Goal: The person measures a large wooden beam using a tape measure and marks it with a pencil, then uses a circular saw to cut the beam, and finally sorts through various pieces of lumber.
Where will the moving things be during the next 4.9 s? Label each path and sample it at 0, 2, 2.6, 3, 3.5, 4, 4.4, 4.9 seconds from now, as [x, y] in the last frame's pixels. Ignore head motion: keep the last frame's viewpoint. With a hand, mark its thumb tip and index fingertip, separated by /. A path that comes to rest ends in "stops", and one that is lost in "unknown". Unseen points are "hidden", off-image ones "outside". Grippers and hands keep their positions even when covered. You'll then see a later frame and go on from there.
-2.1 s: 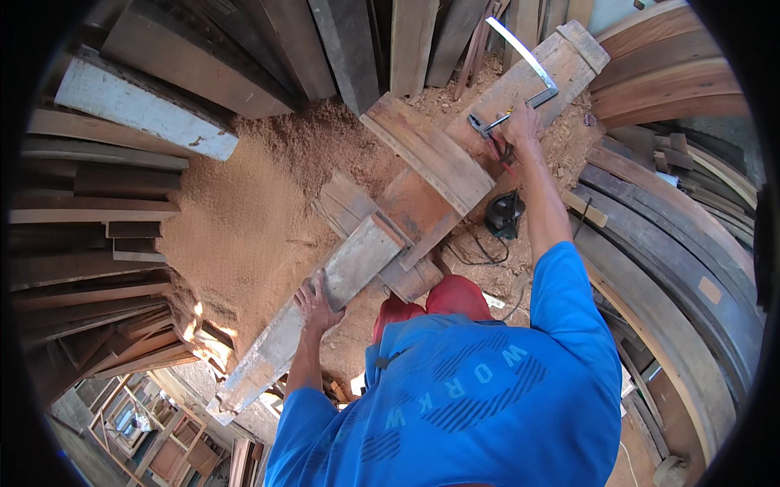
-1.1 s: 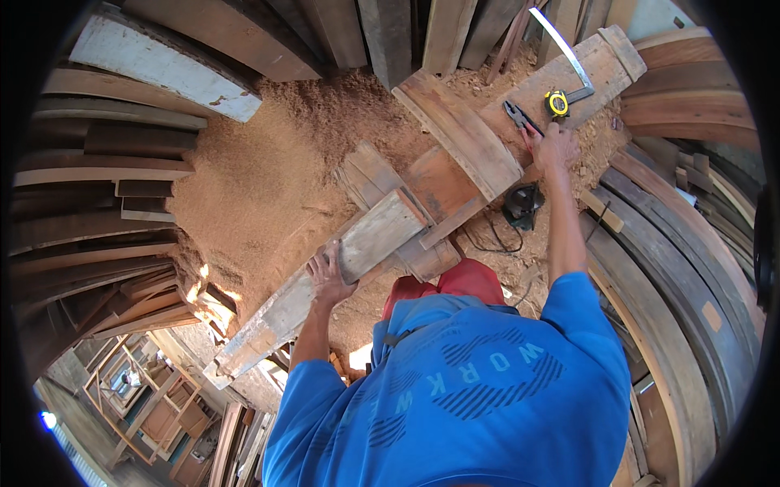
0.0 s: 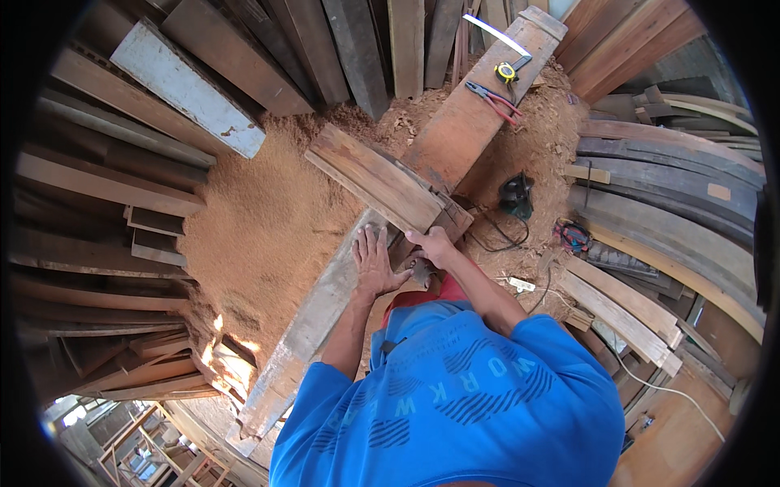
teal circular saw: [517, 196] [517, 196] [522, 241] [531, 223] [489, 220] [464, 214] [456, 216] [456, 214]
wooden saw guide jig: [375, 180] [368, 177] [368, 177] [368, 177] [368, 177] [368, 177] [368, 177] [357, 173]
left hand: [409, 270]/[383, 228] [379, 289]/[388, 259] [386, 270]/[393, 240] [395, 262]/[400, 232] [401, 258]/[402, 231] [396, 262]/[369, 230] [394, 259]/[366, 230] [416, 194]/[409, 185]
right hand: [407, 235]/[407, 232] [513, 219]/[512, 209] [532, 241]/[533, 232] [536, 239]/[538, 228] [496, 244]/[496, 226] [471, 238]/[471, 221] [460, 236]/[459, 223] [461, 238]/[462, 223]

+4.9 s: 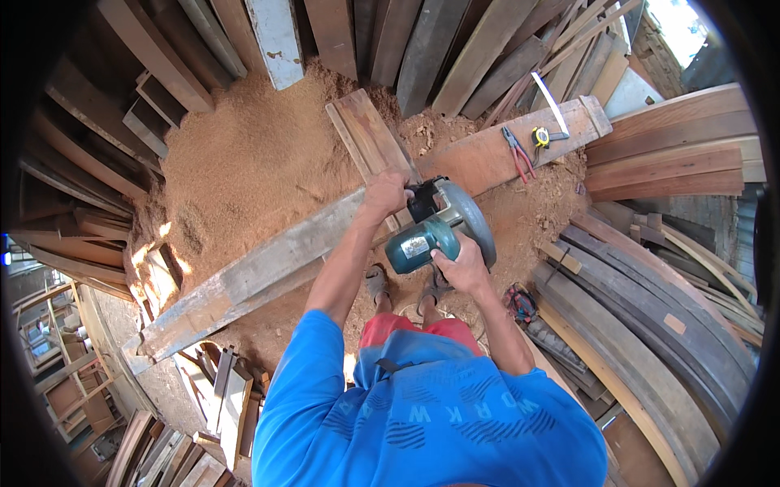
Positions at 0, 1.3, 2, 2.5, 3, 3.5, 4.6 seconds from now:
teal circular saw: [441, 230] [435, 237] [420, 230] [414, 220] [409, 210] [405, 204] [397, 191]
wooden saw guide jig: [372, 152] [349, 152] stops
left hand: [410, 197]/[407, 186] [359, 253]/[355, 215] stops
right hand: [436, 253]/[442, 240] [433, 260]/[437, 249] [416, 255]/[419, 245] [412, 246]/[413, 235] [407, 235]/[407, 225] [403, 227]/[403, 217] [392, 212]/[397, 206]

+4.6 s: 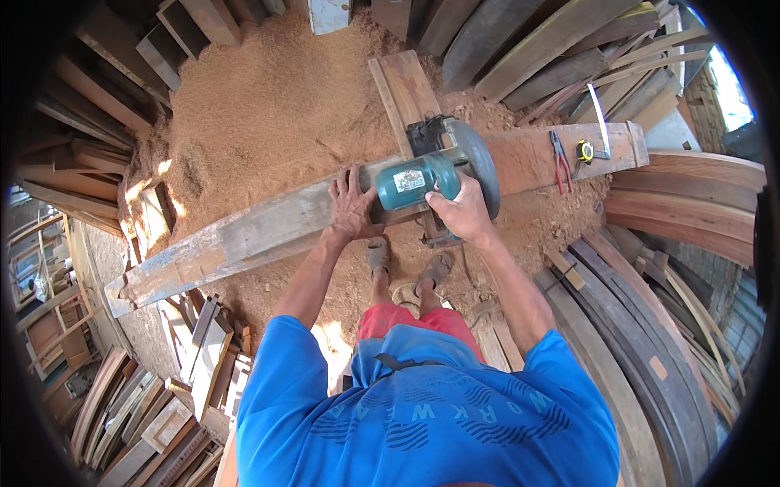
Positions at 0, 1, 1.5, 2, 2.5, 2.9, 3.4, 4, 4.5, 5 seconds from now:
teal circular saw: [439, 172] [435, 159] [431, 149] [423, 125] [414, 91] [512, 144] [536, 295] [488, 307] [479, 306] [480, 323]
wooden saw guide jig: [407, 107] [407, 107] [407, 107] [407, 107] [407, 107] [407, 107] [338, 184] [186, 260] [185, 244] [185, 244]
gray wooden beam with teal edge: [314, 211] [314, 211] [314, 211] [314, 211] [314, 211] [314, 211] [314, 211] [314, 211] [314, 211] [343, 226]
left hand: [377, 228]/[382, 181] [377, 227]/[381, 180] [377, 228]/[379, 184] [377, 230]/[381, 183] [379, 228]/[382, 184] [378, 226]/[380, 180] [306, 217]/[300, 209] [213, 272]/[222, 277] [311, 221]/[274, 182] [337, 233]/[354, 179]
right hand: [431, 195]/[437, 190] [427, 180]/[428, 173] [423, 167]/[421, 157] [411, 136]/[414, 130] [405, 92]/[416, 98] [510, 158]/[511, 147] [533, 290]/[535, 291] [490, 306]/[491, 311] [473, 300]/[476, 305] [475, 318]/[478, 325]

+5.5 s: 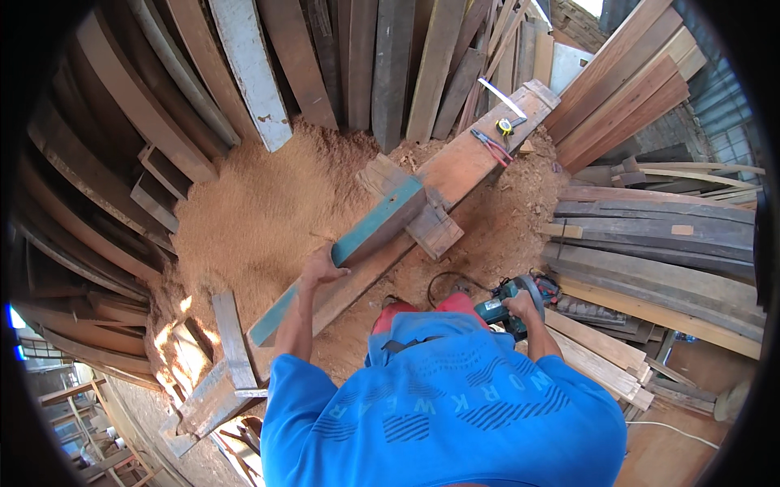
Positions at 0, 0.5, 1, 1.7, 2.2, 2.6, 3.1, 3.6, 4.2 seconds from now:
teal circular saw: [511, 306] [510, 299] [506, 289] [491, 273] [497, 269] [515, 232] [512, 206] [497, 200] [459, 200]
wooden saw guide jig: [233, 342] [233, 342] [233, 342] [233, 354] [334, 224] [367, 185] stops
gray wooden beam with teal edge: [341, 252] [342, 253] [335, 267] stops
left hand: [350, 274]/[331, 246] [352, 276]/[329, 233] [366, 283]/[346, 266] [256, 370]/[254, 373] [368, 294]/[358, 266] [375, 272]/[384, 246] [378, 264]/[386, 238] [380, 263]/[387, 237] [382, 259]/[391, 236]
right hand: [504, 303]/[510, 307] [502, 299]/[510, 304] [496, 287]/[504, 290] [484, 277]/[490, 278] [496, 264]/[497, 265] [516, 232]/[519, 231] [517, 212]/[520, 208] [501, 211]/[505, 206] [462, 216]/[458, 205]

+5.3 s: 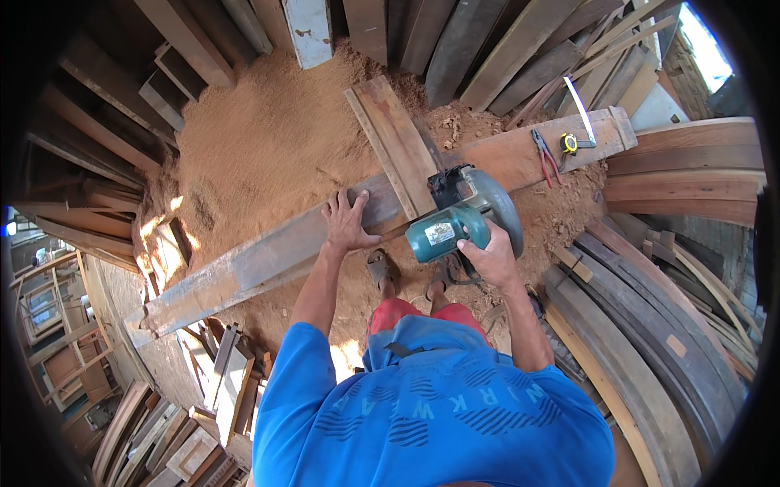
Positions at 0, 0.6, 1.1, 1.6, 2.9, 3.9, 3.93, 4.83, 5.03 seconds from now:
teal circular saw: [463, 220] [442, 225] [435, 217] [429, 209] [416, 182] [411, 159] [409, 155] [558, 262] [551, 266]
right hand: [462, 242]/[465, 226] [442, 253]/[445, 240] [435, 245]/[435, 231] [430, 236]/[430, 223] [413, 210]/[418, 203] [397, 179]/[400, 169] [395, 177]/[399, 166] [554, 260]/[557, 255] [547, 262]/[551, 258]

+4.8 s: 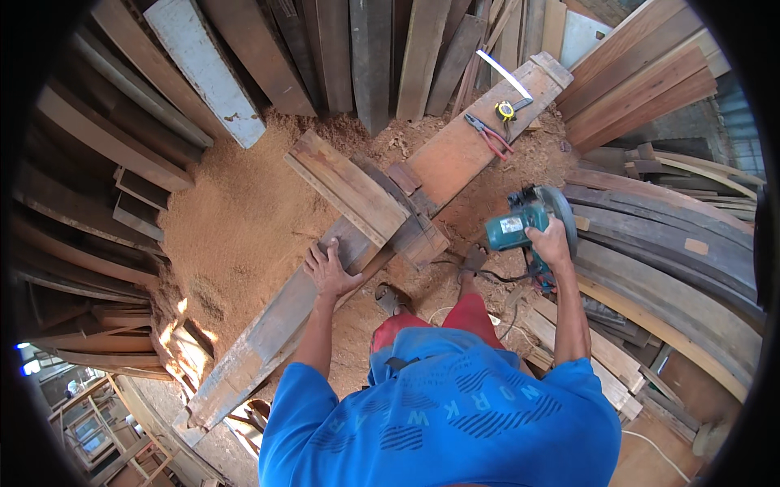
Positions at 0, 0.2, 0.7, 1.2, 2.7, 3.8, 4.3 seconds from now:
teal circular saw: [533, 229] [536, 233] [535, 209] [521, 214] hidden [498, 214] [498, 214]
wooden saw guide jig: [347, 187] [347, 187] [347, 187] [347, 187] [347, 187] [442, 144] [434, 148]
left hand: [360, 276]/[333, 240] [351, 282]/[324, 245] [339, 298]/[309, 252] [319, 325]/[296, 301] [372, 273]/[342, 232] [362, 265]/[334, 238] [356, 275]/[330, 245]
right hand: [529, 229]/[531, 223] [530, 232]/[534, 226] [529, 216]/[528, 214] [503, 227]/[503, 223] [326, 191]/[328, 173] [475, 158]/[474, 152] [498, 140]/[510, 134]

